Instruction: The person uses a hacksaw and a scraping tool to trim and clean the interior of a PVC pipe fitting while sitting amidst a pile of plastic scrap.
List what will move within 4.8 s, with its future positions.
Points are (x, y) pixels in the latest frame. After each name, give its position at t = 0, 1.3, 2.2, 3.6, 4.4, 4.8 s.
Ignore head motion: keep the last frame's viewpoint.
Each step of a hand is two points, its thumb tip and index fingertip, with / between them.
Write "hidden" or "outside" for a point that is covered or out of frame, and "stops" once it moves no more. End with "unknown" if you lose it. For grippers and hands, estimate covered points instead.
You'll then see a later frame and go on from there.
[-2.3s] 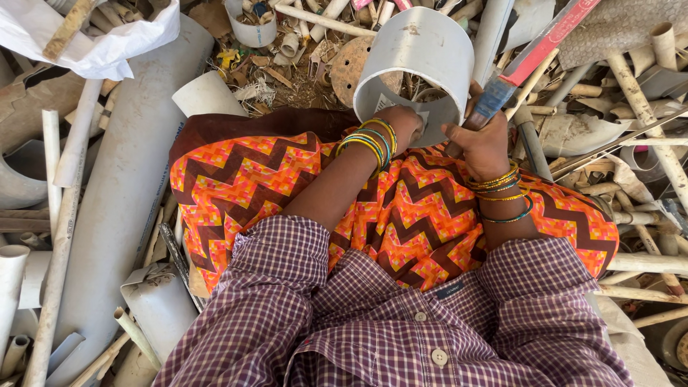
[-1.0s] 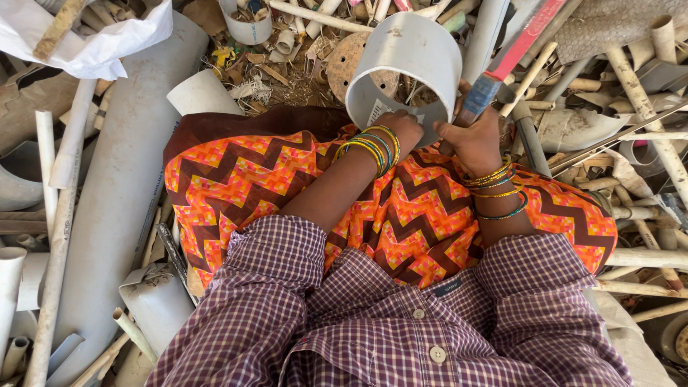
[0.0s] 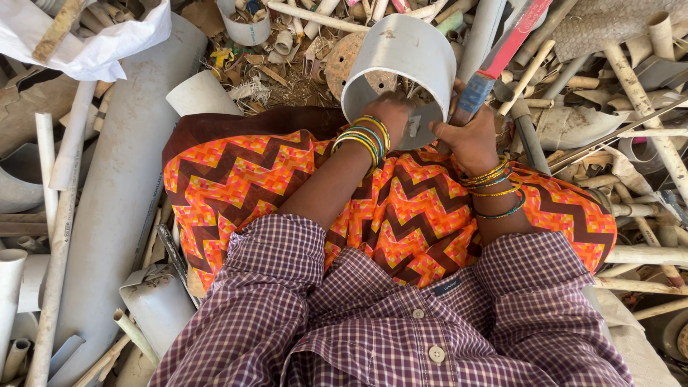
short wide grey PVC pipe fitting: (400, 77) (401, 79) (451, 55) (420, 59) (356, 19) (371, 27)
red hacksaw blade with blue handle: (502, 54) (502, 53) (572, 51) (535, 40) (395, 129) (394, 133)
left hand: (402, 122)/(411, 111) (394, 95)/(395, 84) (385, 97)/(377, 73) (373, 76)/(375, 85) (332, 66)/(328, 57) (338, 65)/(343, 63)
right hand: (432, 125)/(449, 79) (433, 127)/(448, 83) (466, 107)/(485, 81) (446, 106)/(469, 87) (435, 176)/(433, 142) (427, 185)/(425, 146)

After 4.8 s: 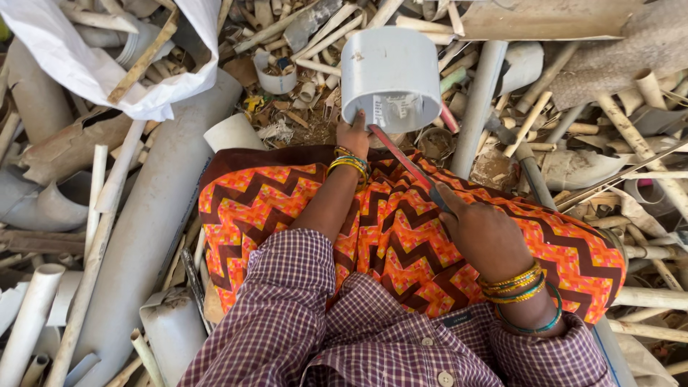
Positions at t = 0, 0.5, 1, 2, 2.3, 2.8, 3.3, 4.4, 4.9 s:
short wide grey PVC pipe fitting: (390, 80) (390, 79) (394, 87) (382, 72) (377, 67) (370, 67) (382, 72) (401, 83) (395, 82)
red hacksaw blade with blue handle: (411, 168) (405, 169) (405, 144) (421, 161) (417, 155) (416, 154) (425, 157) (411, 174) (408, 166)
left hand: (360, 111)/(364, 109) (362, 111)/(364, 111) (363, 117)/(359, 115) (355, 108)/(356, 105) (353, 105)/(355, 103) (346, 105)/(353, 103) (348, 104)/(351, 100) (361, 105)/(358, 102) (357, 102)/(362, 102)
right hand: (441, 215)/(440, 180) (442, 219)/(440, 183) (426, 188)/(431, 158) (437, 197)/(441, 168) (431, 193)/(437, 166) (429, 191)/(437, 163) (439, 198)/(440, 177) (440, 218)/(443, 185) (439, 214)/(443, 182)

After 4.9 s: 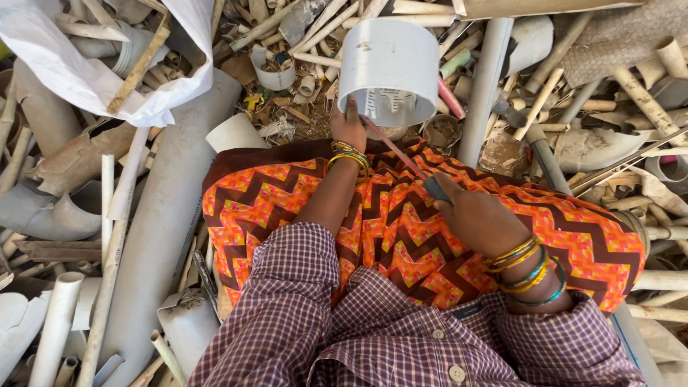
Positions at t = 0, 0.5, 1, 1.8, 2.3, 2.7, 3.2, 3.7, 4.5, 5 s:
short wide grey PVC pipe fitting: (388, 72) (417, 80) (401, 75) (393, 74) (410, 83) (406, 84) (394, 76) (389, 72) (366, 65) (379, 67)
red hacksaw blade with blue handle: (405, 159) (430, 156) (428, 153) (421, 150) (429, 157) (425, 162) (421, 150) (414, 161) (400, 148) (424, 125)
left hand: (351, 96)/(356, 95) (372, 101)/(372, 100) (363, 103)/(364, 99) (357, 102)/(355, 98) (368, 106)/(360, 89) (365, 105)/(356, 91) (358, 104)/(356, 98) (354, 102)/(353, 98) (337, 102)/(333, 94) (362, 107)/(356, 98)
right hand: (440, 206)/(443, 173) (450, 189)/(456, 158) (446, 195)/(454, 164) (450, 200)/(456, 168) (450, 195)/(456, 166) (450, 191)/(455, 172) (449, 199)/(452, 167) (454, 211)/(454, 176) (432, 195)/(437, 161) (443, 165)/(442, 151)

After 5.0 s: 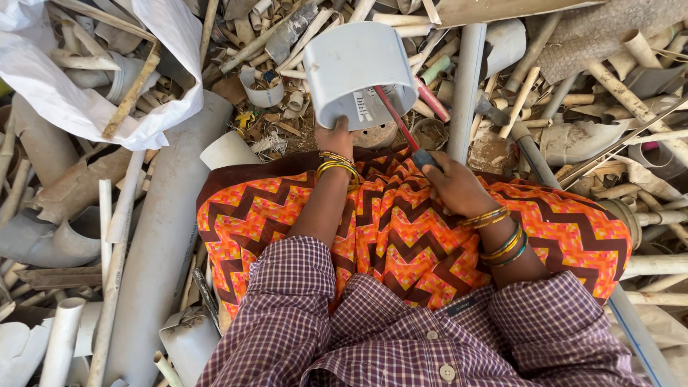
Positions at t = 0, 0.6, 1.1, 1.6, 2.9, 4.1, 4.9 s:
short wide grey PVC pipe fitting: (359, 75) (357, 74) (365, 73) (380, 88) (371, 84) (363, 86) (362, 83)
red hacksaw blade with blue handle: (404, 129) (381, 132) (388, 138) (401, 147) (421, 170) (405, 150) (396, 159)
right hand: (425, 166)/(424, 153) (409, 170)/(408, 152) (425, 171)/(428, 154) (433, 175)/(432, 164) (440, 186)/(439, 165) (430, 193)/(430, 166) (431, 196)/(427, 178)

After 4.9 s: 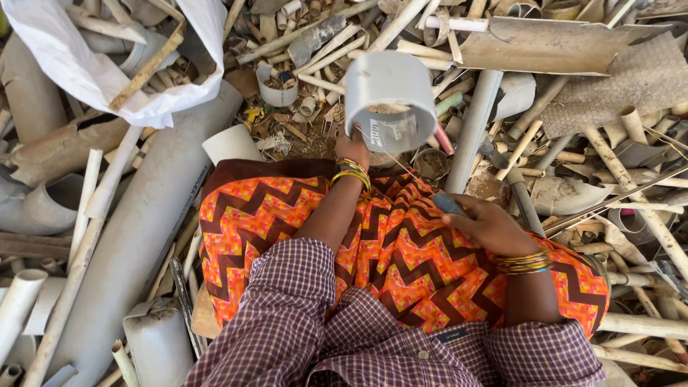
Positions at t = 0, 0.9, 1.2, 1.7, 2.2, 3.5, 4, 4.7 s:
short wide grey PVC pipe fitting: (390, 101) (441, 146) (449, 149) (420, 157) (403, 161) (394, 160) (396, 158) (411, 157)
red hacksaw blade with blue handle: (417, 177) (557, 113) (563, 115) (502, 122) (465, 152) (448, 157) (451, 153) (475, 138)
left hand: (357, 124)/(354, 121) (397, 142)/(401, 119) (407, 155)/(399, 140) (400, 171)/(410, 158) (383, 167)/(392, 155) (377, 172)/(386, 156) (378, 172)/(387, 155) (383, 188)/(392, 171)
right hand: (448, 218)/(443, 200) (458, 191)/(484, 145) (459, 186)/(481, 168) (433, 196)/(461, 188) (422, 199)/(454, 167) (416, 200)/(444, 167) (420, 198)/(451, 162) (429, 192)/(460, 164)

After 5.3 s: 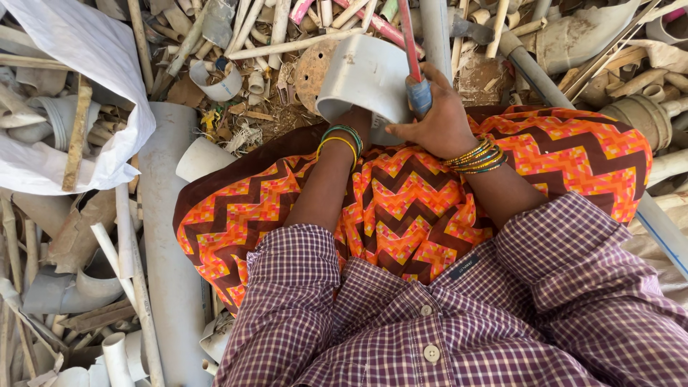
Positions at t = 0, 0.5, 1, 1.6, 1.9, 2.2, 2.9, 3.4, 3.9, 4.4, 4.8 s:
short wide grey PVC pipe fitting: (367, 86) (383, 79) (364, 100) (291, 39) (299, 45) (290, 45) (290, 44) (300, 47) (312, 45) (320, 45) (305, 51)
red hacksaw blade with blue handle: (410, 43) (432, 24) (438, 5) (351, 108) (364, 120) (375, 112) (371, 105) (365, 116) (353, 102) (345, 95) (334, 108)
left hand: (363, 131)/(364, 116) (337, 118)/(308, 95) (335, 126)/(310, 72) (300, 96)/(231, 75) (307, 97)/(232, 75) (296, 101)/(226, 77) (293, 103)/(228, 75) (299, 103)/(232, 73) (310, 101)/(241, 66) (314, 105)/(249, 69) (303, 103)/(236, 73)
right hand: (391, 131)/(415, 88) (403, 119)/(427, 67) (407, 106)/(418, 72) (398, 141)/(399, 126) (383, 142)/(386, 130) (380, 142)/(388, 129) (380, 137)/(393, 123) (373, 137)/(383, 111) (379, 122)/(374, 132) (363, 135)/(354, 95) (362, 143)/(352, 104)

